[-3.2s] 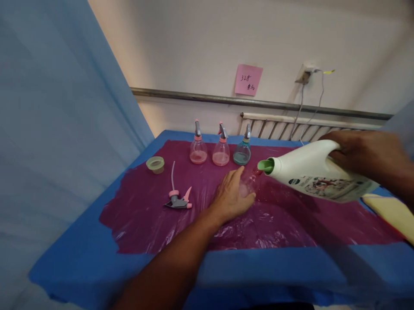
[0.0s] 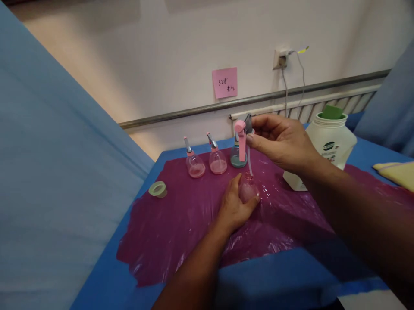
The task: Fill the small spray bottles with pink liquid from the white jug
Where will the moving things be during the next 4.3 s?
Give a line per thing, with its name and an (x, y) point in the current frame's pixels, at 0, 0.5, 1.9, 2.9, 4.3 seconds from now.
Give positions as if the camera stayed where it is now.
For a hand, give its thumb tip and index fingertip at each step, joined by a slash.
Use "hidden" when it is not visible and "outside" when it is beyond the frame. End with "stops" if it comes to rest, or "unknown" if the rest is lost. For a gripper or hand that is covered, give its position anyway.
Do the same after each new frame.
pink and gray spray head with tube: (245, 128) (255, 137) (249, 171) (247, 169) (248, 165)
left hand: (257, 199)/(242, 175) (257, 199)/(243, 176) (257, 199)/(244, 170) (258, 199)/(248, 173) (259, 199)/(245, 167)
right hand: (241, 142)/(242, 130) (249, 150)/(251, 136) (249, 178)/(249, 173) (249, 177)/(249, 164) (251, 178)/(250, 158)

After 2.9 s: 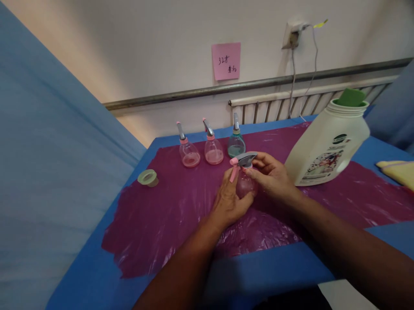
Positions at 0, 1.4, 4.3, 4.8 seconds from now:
left hand: (253, 192)/(244, 164) (254, 193)/(241, 158) (264, 203)/(233, 166) (252, 194)/(230, 165)

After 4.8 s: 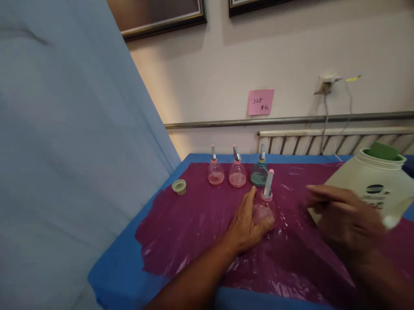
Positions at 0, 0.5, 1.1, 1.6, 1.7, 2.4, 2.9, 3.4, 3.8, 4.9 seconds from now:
pink and gray spray head with tube: (268, 185) (266, 185) (265, 187) (263, 191) (262, 191) (261, 185) (260, 186) (261, 184) stops
left hand: (273, 222)/(255, 188) (267, 222)/(254, 189) (262, 219)/(251, 190) (263, 217)/(249, 191) (262, 215)/(248, 190) (262, 216)/(252, 188) (256, 213)/(248, 188) (263, 211)/(255, 189) stops
right hand: (315, 203)/(302, 196) (282, 207)/(277, 207) (280, 208)/(274, 204) (278, 206)/(274, 198) (276, 207)/(272, 198) (274, 206)/(269, 196) (277, 207)/(272, 194) (274, 206)/(269, 195) (278, 202)/(271, 193) (274, 206)/(266, 196)

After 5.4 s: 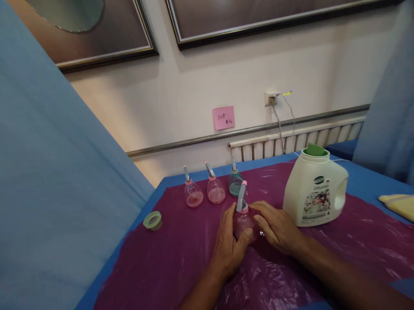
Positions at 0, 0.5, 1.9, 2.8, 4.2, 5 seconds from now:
left hand: (248, 229)/(238, 205) (245, 228)/(238, 206) (248, 233)/(237, 204) (248, 232)/(239, 205) (247, 229)/(238, 204) (237, 237)/(226, 204)
right hand: (255, 217)/(247, 209) (255, 216)/(247, 211) (251, 225)/(245, 212) (251, 224)/(245, 212) (252, 223)/(244, 209) (253, 227)/(250, 199)

